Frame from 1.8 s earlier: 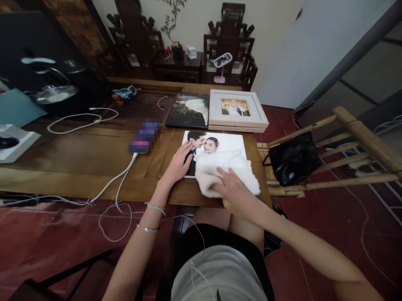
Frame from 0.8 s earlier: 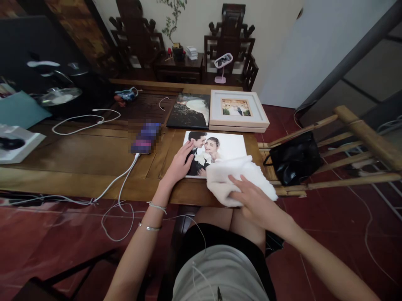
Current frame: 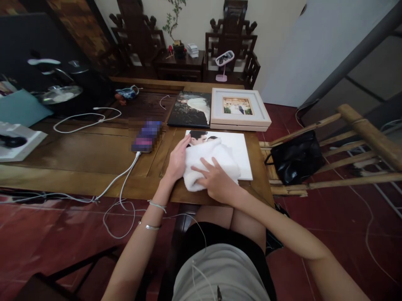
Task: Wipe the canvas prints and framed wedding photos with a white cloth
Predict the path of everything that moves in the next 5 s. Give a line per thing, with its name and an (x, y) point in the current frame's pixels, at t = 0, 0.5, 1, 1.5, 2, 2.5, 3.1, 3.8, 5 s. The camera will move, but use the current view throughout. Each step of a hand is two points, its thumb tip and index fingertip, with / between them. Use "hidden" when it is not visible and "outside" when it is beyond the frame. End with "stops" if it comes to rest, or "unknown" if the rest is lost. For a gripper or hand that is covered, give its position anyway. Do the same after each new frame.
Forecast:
white cloth: (210, 164) (243, 149) (210, 133) (247, 164) (239, 138) (246, 158) (241, 138) (244, 162) (240, 141)
left hand: (184, 147)/(194, 137) (197, 154)/(199, 143) stops
right hand: (208, 184)/(194, 184) (242, 161)/(228, 154) (207, 139)/(201, 139) (254, 184)/(234, 175) (246, 149)/(232, 145) (251, 175)/(232, 167) (244, 148)/(230, 140) (250, 179)/(230, 172) (244, 153)/(230, 149)

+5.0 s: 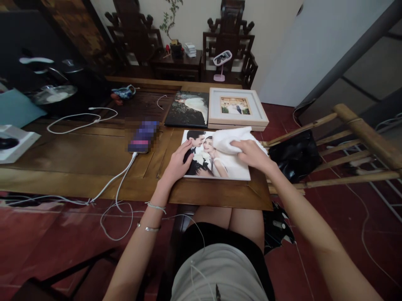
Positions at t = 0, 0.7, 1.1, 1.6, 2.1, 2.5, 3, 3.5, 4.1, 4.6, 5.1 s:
white cloth: (238, 141) (241, 177) (232, 137) (234, 171) (229, 138) (227, 148) (226, 155) (223, 152) (224, 145) (225, 171) (226, 146)
right hand: (242, 153)/(228, 148) (247, 199)/(225, 190) (233, 149)/(220, 144) (235, 192)/(216, 184) (227, 148)/(214, 143) (223, 164)/(212, 157) (225, 169)/(210, 165) (221, 170)/(206, 165) (222, 160)/(207, 155) (223, 192)/(210, 190) (219, 163)/(210, 157)

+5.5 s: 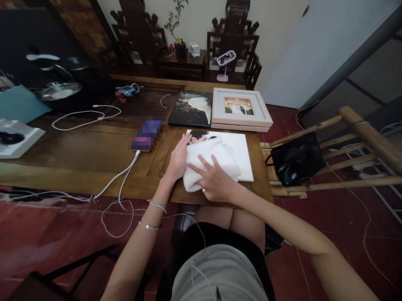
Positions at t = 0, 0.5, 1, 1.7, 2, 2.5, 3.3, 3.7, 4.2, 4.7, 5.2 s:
white cloth: (210, 164) (229, 143) (227, 136) (242, 155) (239, 138) (243, 170) (242, 159) (242, 159) (240, 137) (243, 174) (235, 137)
left hand: (186, 146)/(193, 135) (195, 153)/(198, 142) stops
right hand: (202, 188)/(197, 185) (221, 154)/(211, 149) (224, 144)/(214, 143) (243, 173)/(231, 169) (238, 151)/(227, 145) (247, 194)/(233, 190) (245, 177)/(231, 173) (247, 175)/(233, 171) (239, 146)/(229, 144) (249, 195)/(233, 192) (231, 150)/(221, 146)

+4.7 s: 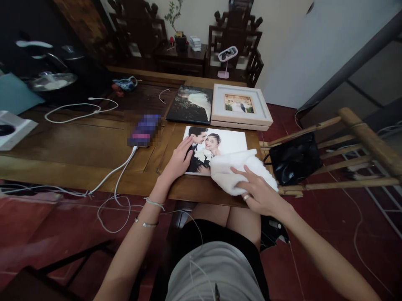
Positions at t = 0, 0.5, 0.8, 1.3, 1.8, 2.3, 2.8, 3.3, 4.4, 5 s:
white cloth: (242, 172) (235, 135) (238, 172) (238, 136) (241, 175) (228, 133) (227, 172) (223, 134) (213, 143) (235, 151)
left hand: (193, 150)/(197, 139) (193, 150)/(197, 139) (193, 150)/(197, 139) (193, 150)/(197, 139) (193, 151)/(197, 139) (193, 150)/(197, 138) (192, 150)/(197, 139) (192, 150)/(196, 139) (188, 146)/(191, 132) (193, 149)/(196, 139)
right hand: (247, 194)/(231, 190) (230, 148)/(220, 143) (239, 197)/(225, 193) (237, 147)/(226, 143) (241, 201)/(230, 198) (224, 145)/(211, 140) (225, 199)/(213, 195) (215, 146)/(206, 142) (203, 161)/(196, 155) (233, 169)/(223, 164)

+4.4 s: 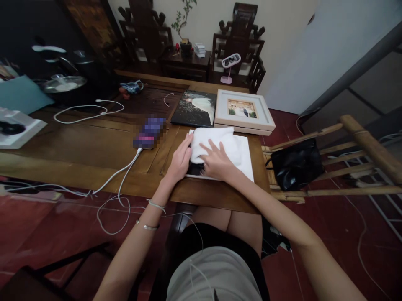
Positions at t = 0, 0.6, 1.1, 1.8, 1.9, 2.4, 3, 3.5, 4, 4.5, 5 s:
white cloth: (215, 146) (238, 155) (209, 133) (245, 177) (245, 174) (243, 138) (245, 171) (245, 143) (244, 169) (244, 145) (245, 165)
left hand: (191, 149)/(195, 136) (197, 152)/(199, 142) stops
right hand: (205, 164)/(199, 158) (235, 173)/(225, 168) (202, 141)/(193, 141) (244, 203)/(236, 203) (244, 199)/(235, 199) (238, 148)/(229, 144) (247, 194)/(235, 190) (242, 155)/(232, 151) (246, 191)/(235, 188) (241, 158)/(231, 154) (247, 184)/(236, 182)

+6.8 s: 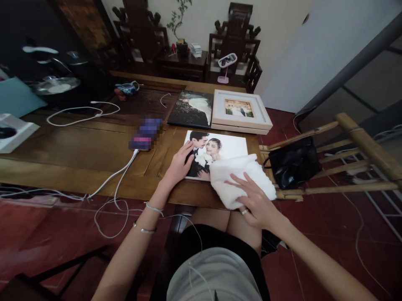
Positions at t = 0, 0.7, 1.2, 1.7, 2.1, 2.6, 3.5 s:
white cloth: (241, 181) (236, 156) (231, 150) (228, 158) (225, 161) (221, 141) (209, 148)
left hand: (194, 155)/(198, 144) (194, 154)/(198, 143) (194, 154)/(198, 143) (193, 154)/(198, 143) (193, 154)/(198, 143) (192, 152)/(197, 142) (184, 145)/(191, 135)
right hand: (244, 206)/(234, 207) (232, 176)/(222, 171) (228, 165)/(217, 161) (220, 179)/(212, 175) (224, 176)/(210, 172) (214, 156)/(206, 151) (199, 168)/(193, 164)

